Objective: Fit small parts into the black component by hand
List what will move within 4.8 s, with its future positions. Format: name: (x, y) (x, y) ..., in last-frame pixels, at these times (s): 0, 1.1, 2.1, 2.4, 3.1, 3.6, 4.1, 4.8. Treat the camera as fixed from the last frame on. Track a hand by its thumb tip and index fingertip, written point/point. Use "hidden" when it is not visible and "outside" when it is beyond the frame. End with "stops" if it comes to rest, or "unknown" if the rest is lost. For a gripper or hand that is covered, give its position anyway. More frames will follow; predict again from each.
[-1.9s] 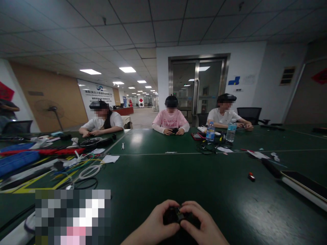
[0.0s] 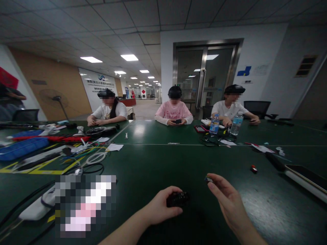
small black and silver part: (209, 179) (184, 203) stops
left hand: (181, 215)/(183, 194) (182, 215)/(184, 196) (182, 213)/(184, 196) (180, 209)/(182, 192) (181, 206)/(182, 197) stops
right hand: (209, 183)/(206, 176) (186, 208)/(181, 201) (187, 208)/(180, 204) (187, 205)/(182, 200) (188, 205)/(185, 203) (187, 206)/(185, 203) (187, 205)/(182, 198) (187, 205)/(182, 197)

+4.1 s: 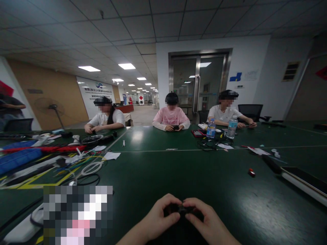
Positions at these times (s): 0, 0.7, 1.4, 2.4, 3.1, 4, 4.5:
left hand: (181, 217)/(183, 208) (181, 216)/(182, 209) (181, 217)/(181, 212) (181, 224)/(183, 206) stops

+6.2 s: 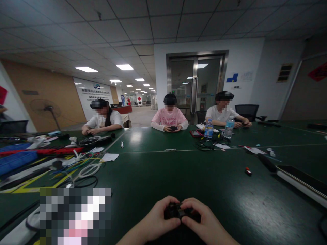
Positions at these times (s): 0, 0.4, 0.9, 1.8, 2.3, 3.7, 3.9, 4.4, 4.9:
small black and silver part: (181, 212) (181, 213) (181, 212) (201, 187) (205, 184) (181, 211) (181, 210) (179, 209) (179, 208)
left hand: (180, 225)/(181, 208) (179, 225)/(181, 207) (179, 225)/(181, 206) (178, 224)/(180, 204) (179, 226)/(181, 204) (181, 226)/(182, 206) (179, 223)/(179, 204) (179, 220)/(180, 204) (178, 217)/(180, 204)
right hand: (184, 219)/(180, 211) (184, 219)/(180, 211) (184, 219)/(179, 211) (200, 191)/(199, 183) (204, 188)/(203, 181) (186, 219)/(180, 212) (186, 220)/(179, 209) (185, 216)/(179, 212) (186, 213)/(179, 211)

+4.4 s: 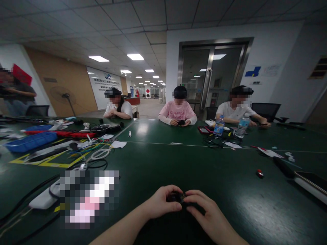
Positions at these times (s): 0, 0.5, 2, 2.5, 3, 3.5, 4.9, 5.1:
small black and silver part: (183, 199) (183, 199) (184, 201) (185, 200) (184, 199) (183, 200) (186, 196) (193, 190)
left hand: (182, 210)/(183, 195) (181, 207)/(184, 195) (182, 206)/(184, 202) (182, 206)/(184, 202) (179, 207)/(181, 186) (181, 212)/(181, 187) (181, 209)/(183, 192) (181, 209)/(183, 193)
right hand: (189, 207)/(182, 203) (189, 205)/(182, 202) (190, 206)/(186, 201) (190, 206)/(186, 200) (190, 208)/(185, 198) (186, 204)/(181, 197) (187, 199)/(184, 194) (193, 193)/(190, 187)

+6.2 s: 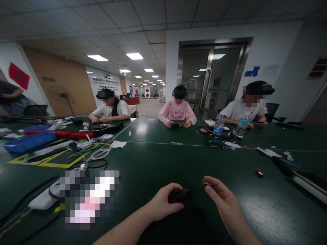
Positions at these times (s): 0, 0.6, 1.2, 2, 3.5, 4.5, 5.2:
small black and silver part: (205, 182) (189, 196) (186, 199) stops
left hand: (182, 209)/(184, 191) (182, 209)/(184, 191) (182, 209)/(183, 191) (183, 210)/(184, 193) (182, 209)/(183, 191) (183, 203)/(182, 195) (183, 202)/(184, 194)
right hand: (206, 186)/(203, 178) (191, 200)/(187, 193) (188, 202)/(184, 196) (188, 204)/(183, 198) (188, 204)/(184, 192) (188, 207)/(183, 191) (187, 208)/(184, 189)

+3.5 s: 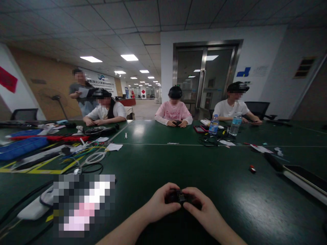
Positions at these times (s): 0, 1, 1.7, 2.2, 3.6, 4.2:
left hand: (179, 208)/(180, 191) (179, 203)/(179, 195) (179, 202)/(181, 194) (179, 209)/(181, 191) stops

